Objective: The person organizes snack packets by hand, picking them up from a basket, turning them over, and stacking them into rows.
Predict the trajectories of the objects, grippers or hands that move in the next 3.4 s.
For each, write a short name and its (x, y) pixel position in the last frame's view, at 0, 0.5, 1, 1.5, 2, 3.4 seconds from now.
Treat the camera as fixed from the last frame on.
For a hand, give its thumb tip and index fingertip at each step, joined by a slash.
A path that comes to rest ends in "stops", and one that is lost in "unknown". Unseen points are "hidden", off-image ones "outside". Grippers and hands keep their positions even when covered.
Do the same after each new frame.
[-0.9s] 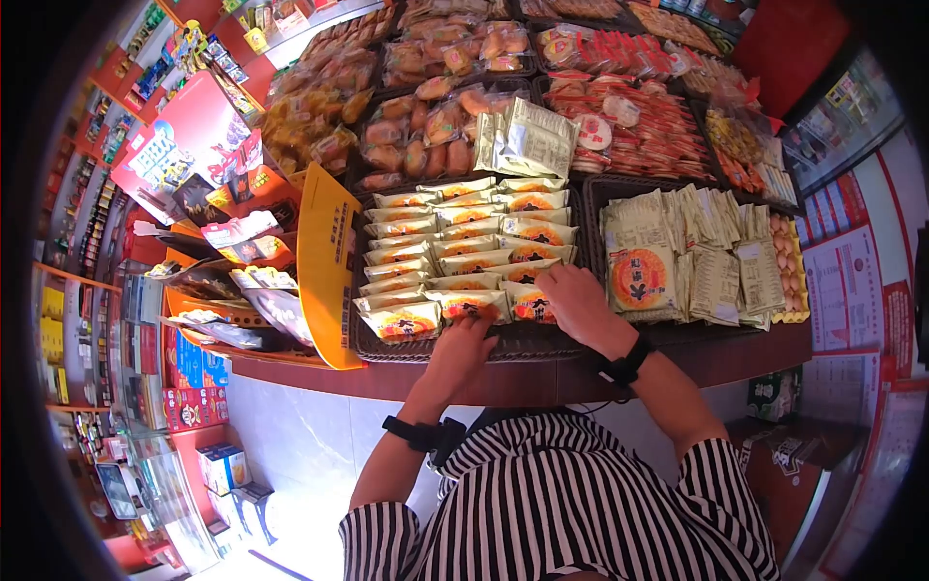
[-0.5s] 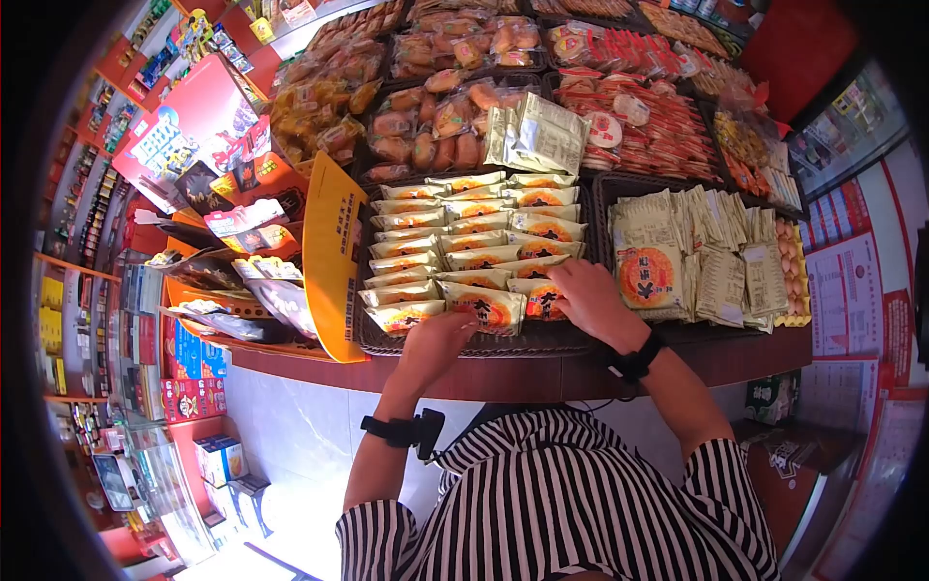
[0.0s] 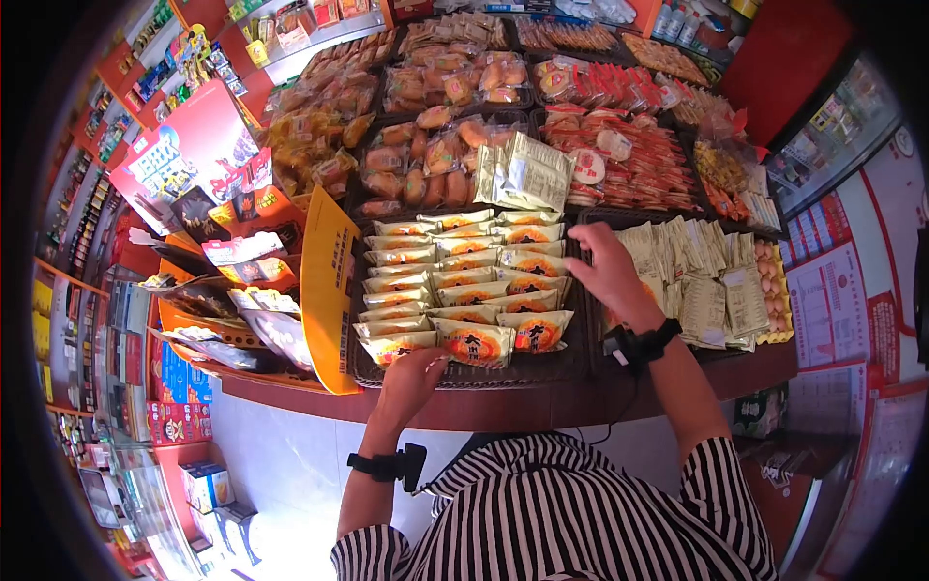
cream snack packet with orange circle: (537, 171) (533, 169) (536, 171) (589, 266) (532, 313) (536, 344)
left hand: (444, 362)/(444, 351) (470, 280)/(471, 269) (467, 336)/(468, 325) (516, 330)/(502, 297) (516, 344)/(516, 330) (506, 357)/(491, 358)
right hand: (567, 267)/(570, 236) (526, 207)/(538, 155) (542, 193)/(546, 163) (621, 279)/(603, 250) (561, 342)/(560, 325) (556, 342)/(561, 326)

